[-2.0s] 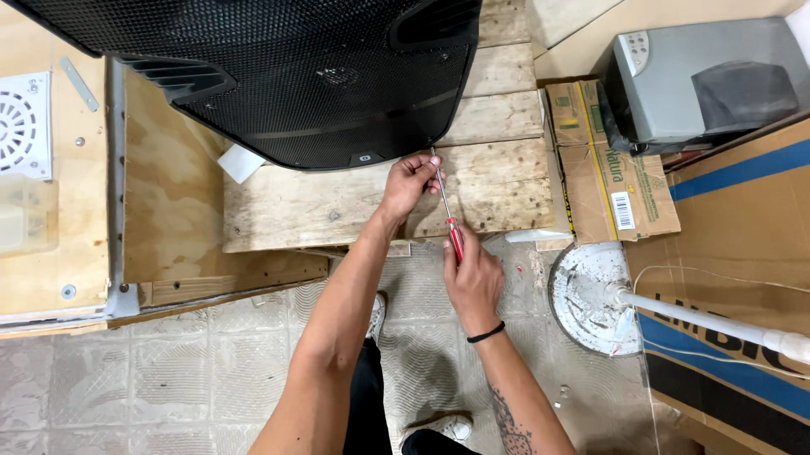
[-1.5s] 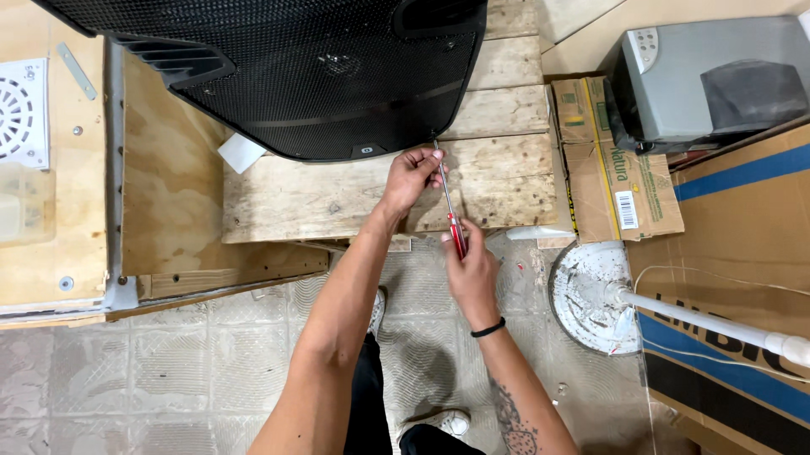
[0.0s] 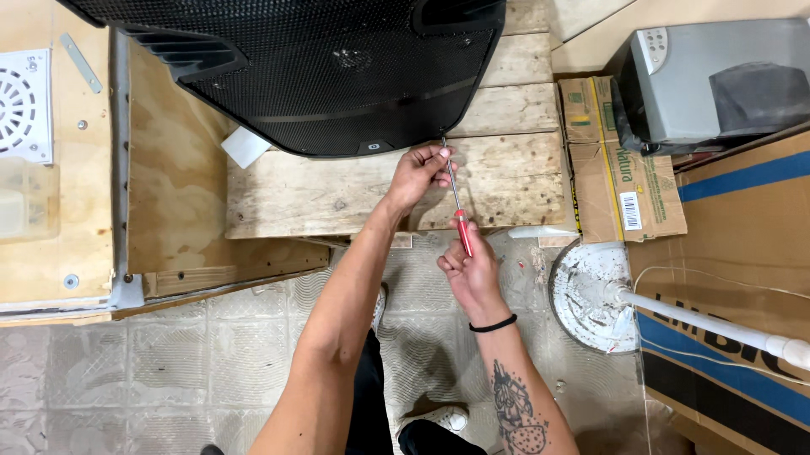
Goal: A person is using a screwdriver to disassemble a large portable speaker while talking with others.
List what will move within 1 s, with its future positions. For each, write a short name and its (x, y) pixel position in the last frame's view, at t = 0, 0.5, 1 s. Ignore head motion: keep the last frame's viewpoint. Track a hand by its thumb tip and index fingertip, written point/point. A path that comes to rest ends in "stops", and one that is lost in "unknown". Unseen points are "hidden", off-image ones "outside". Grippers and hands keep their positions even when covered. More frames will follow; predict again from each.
right hand: (470, 226)/(449, 221) (462, 227)/(457, 224) (450, 233)/(465, 219)

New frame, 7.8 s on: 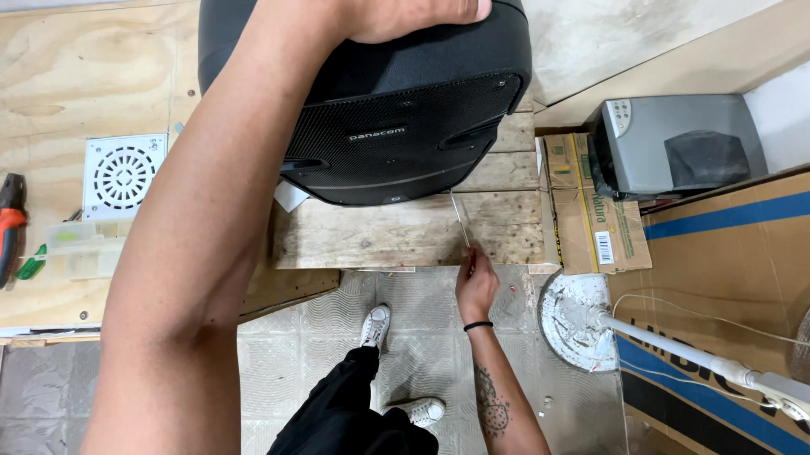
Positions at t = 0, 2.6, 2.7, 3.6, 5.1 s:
red-handled screwdriver: (466, 238) (461, 236) (463, 238) (468, 308) (434, 295)
right hand: (466, 252)/(469, 248) (470, 247)/(459, 254) (470, 247)/(458, 256) (477, 323)/(465, 330) (440, 307)/(443, 293)

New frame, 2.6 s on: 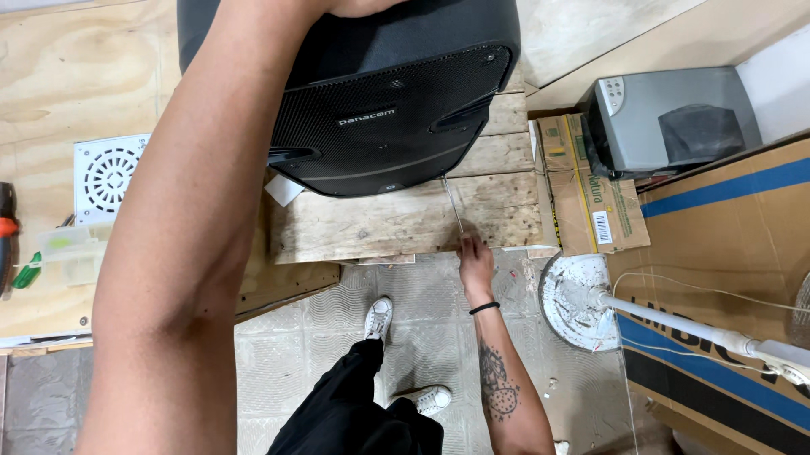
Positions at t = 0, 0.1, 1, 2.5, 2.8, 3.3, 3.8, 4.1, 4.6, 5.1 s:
red-handled screwdriver: (459, 222) (461, 224) (469, 295) (433, 284) (441, 300) (534, 390) (539, 397) (503, 344) (385, 241) (235, 234)
right hand: (468, 233)/(458, 241) (468, 233)/(457, 243) (479, 308)/(468, 316) (442, 293)/(444, 279) (457, 314)/(453, 301) (539, 404)/(540, 394) (550, 414)/(548, 405) (520, 357)/(514, 343) (412, 248)/(409, 230) (269, 228)/(259, 212)

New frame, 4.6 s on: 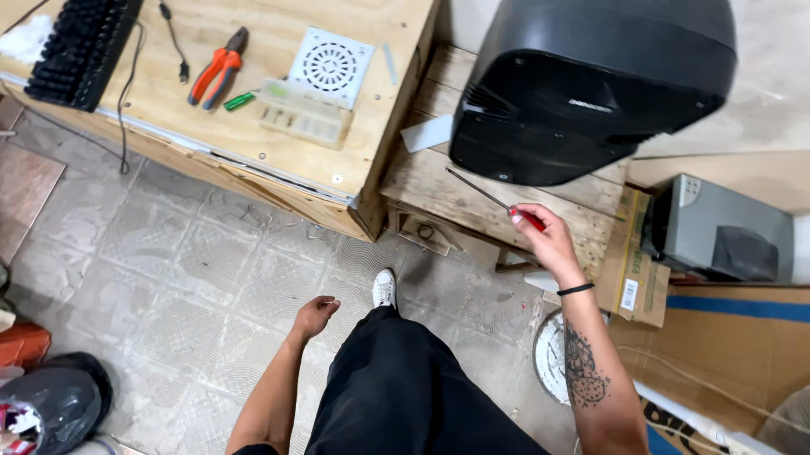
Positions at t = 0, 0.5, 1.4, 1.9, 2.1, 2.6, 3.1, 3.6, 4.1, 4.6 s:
red-handled screwdriver: (499, 202) (392, 142) (351, 140) stops
left hand: (344, 298)/(336, 296) (305, 297)/(300, 303) (291, 277)/(288, 282) (289, 273)/(286, 279) (287, 281)/(288, 285) (316, 270)/(311, 281) (331, 321)/(326, 332) (359, 352)/(351, 355) (358, 360)/(352, 360) (372, 362)/(368, 363)
right hand: (513, 218)/(514, 205) (416, 152)/(413, 136) (378, 140)/(375, 123) (387, 140)/(385, 128) (411, 149)/(404, 155) (463, 233)/(452, 243) (498, 313)/(491, 311) (526, 385)/(518, 385) (542, 393)/(533, 402) (564, 412)/(558, 417)

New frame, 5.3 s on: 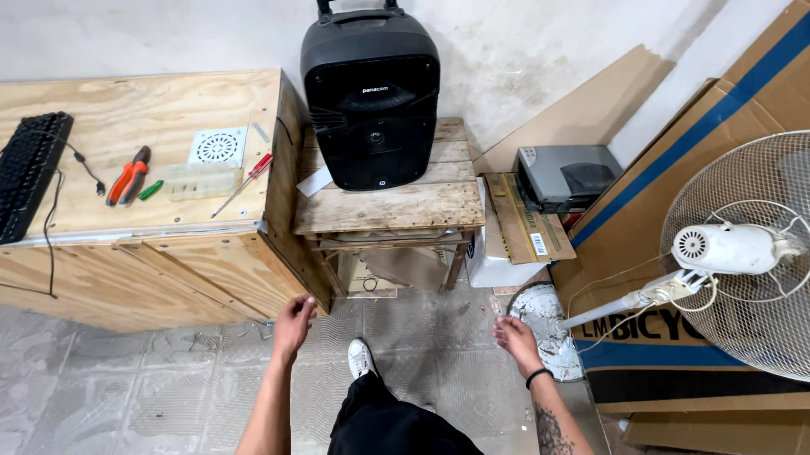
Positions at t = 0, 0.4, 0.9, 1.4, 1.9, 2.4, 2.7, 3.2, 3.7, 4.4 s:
left hand: (314, 297)/(315, 296) (285, 231)/(271, 208) (284, 213)/(266, 181) (196, 236)/(231, 193) (228, 230)/(227, 194) (309, 245)/(282, 204) (396, 260)/(387, 204) (386, 222)/(372, 180) (271, 382)/(264, 391) (289, 350)/(287, 353)
right hand: (498, 317)/(494, 319) (502, 233)/(495, 227) (496, 197)/(489, 187) (565, 203)/(526, 180) (503, 205)/(505, 187) (477, 234)/(480, 201) (436, 233)/(432, 189) (440, 217)/(431, 181) (513, 333)/(510, 333) (468, 340)/(465, 344)

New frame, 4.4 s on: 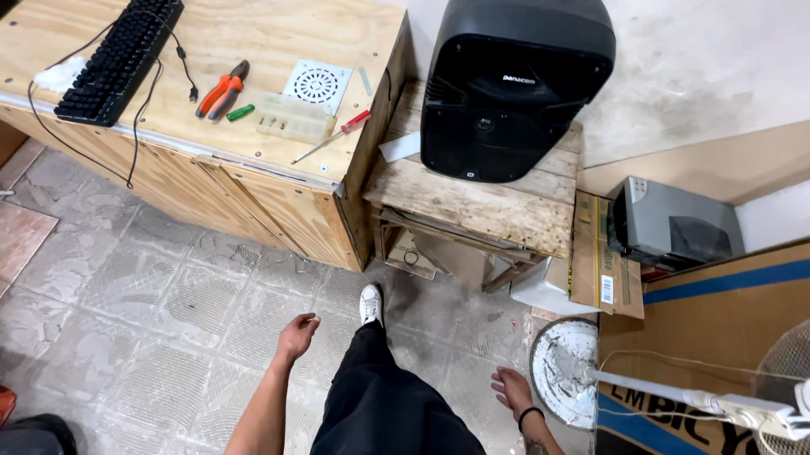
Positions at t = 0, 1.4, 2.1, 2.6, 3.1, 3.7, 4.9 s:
red-handled screwdriver: (333, 136) (357, 97) (439, 109) (445, 83) (444, 69) (447, 63) (446, 73)
left hand: (323, 313)/(320, 312) (327, 257)/(329, 251) (461, 116)/(462, 79) (469, 83)/(472, 56) (466, 78)/(470, 60) (470, 65)/(471, 83) (462, 57)/(481, 63)
right hand: (500, 366)/(494, 367) (371, 133)/(372, 132) (440, 163)/(439, 146) (444, 142)/(447, 122) (442, 138)/(446, 121) (444, 131)/(452, 118) (440, 132)/(450, 129)

